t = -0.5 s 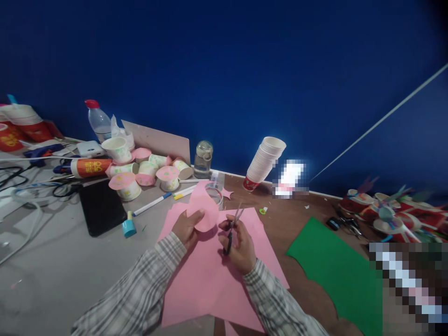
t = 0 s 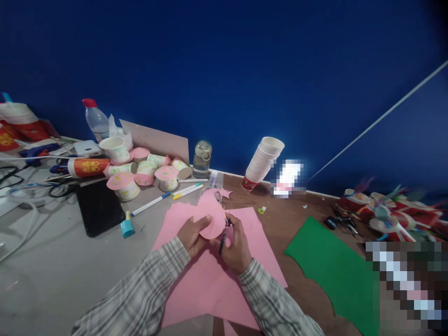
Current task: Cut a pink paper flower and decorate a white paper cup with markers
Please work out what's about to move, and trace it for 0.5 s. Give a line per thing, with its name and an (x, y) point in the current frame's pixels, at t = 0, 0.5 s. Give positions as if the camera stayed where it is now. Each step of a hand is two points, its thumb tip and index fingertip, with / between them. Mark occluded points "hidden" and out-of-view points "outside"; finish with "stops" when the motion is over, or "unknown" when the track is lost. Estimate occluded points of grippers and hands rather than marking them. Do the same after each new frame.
black-handled scissors: (224, 237) (232, 228)

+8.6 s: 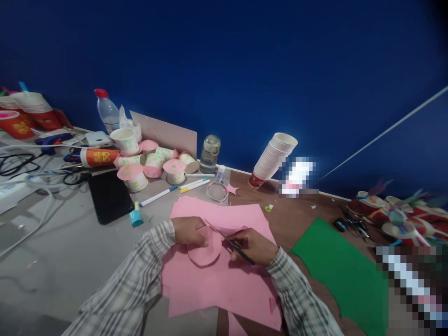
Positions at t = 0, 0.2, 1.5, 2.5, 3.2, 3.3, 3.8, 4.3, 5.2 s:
black-handled scissors: (232, 244) (232, 244) (231, 246) (236, 222) (246, 216) (245, 216) (247, 215) (236, 225) (235, 224)
pink paper circle: (205, 247) (205, 247) (205, 251) (216, 231) (224, 213) (223, 213) (215, 209) stops
left hand: (205, 245)/(202, 247) (205, 245)/(202, 247) (205, 248)/(210, 249) (218, 229)/(218, 230) (227, 220)/(230, 213) (226, 219)/(228, 212) (214, 213)/(214, 212) unknown

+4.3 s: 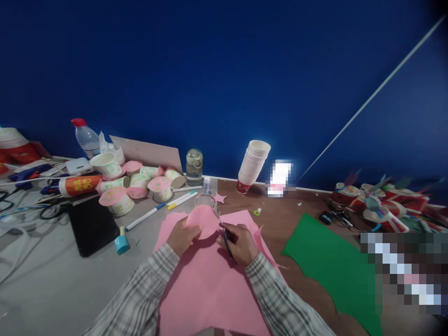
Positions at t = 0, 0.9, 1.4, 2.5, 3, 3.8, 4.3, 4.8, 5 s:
black-handled scissors: (225, 235) (224, 234) hidden (228, 217) stops
pink paper circle: (203, 222) (202, 223) (202, 222) hidden (207, 228) (206, 230) (213, 229) (200, 219) (195, 216)

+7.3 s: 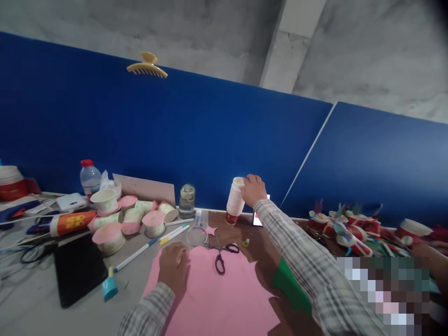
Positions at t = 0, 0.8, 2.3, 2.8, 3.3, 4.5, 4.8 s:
white paper cup: (239, 185) (245, 164) (176, 244) hidden hidden (183, 247) (183, 248)
large pink paper sheet: (209, 298) (209, 298) (209, 298) (209, 298) (209, 298) (204, 310) (206, 317)
left hand: (187, 252)/(189, 253) (184, 250)/(187, 251) (181, 245)/(176, 236) unknown
right hand: (241, 184)/(242, 182) (252, 160)/(246, 166) (208, 255)/(204, 242) (198, 273)/(200, 255) (204, 266)/(204, 254) (223, 301)/(213, 278) (223, 295)/(213, 301)

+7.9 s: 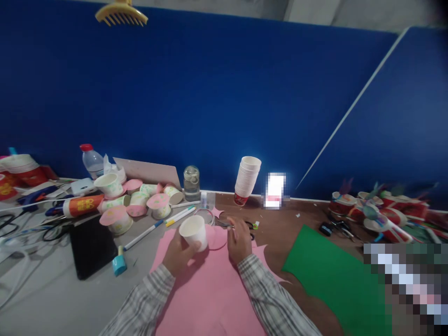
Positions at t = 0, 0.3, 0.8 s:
white paper cup: (194, 233) (192, 232) (202, 240)
left hand: (199, 245)/(192, 224) (199, 243)/(191, 222) (205, 254)/(202, 231)
right hand: (230, 229)/(226, 219) (236, 230)/(232, 224) (243, 231)/(236, 223)

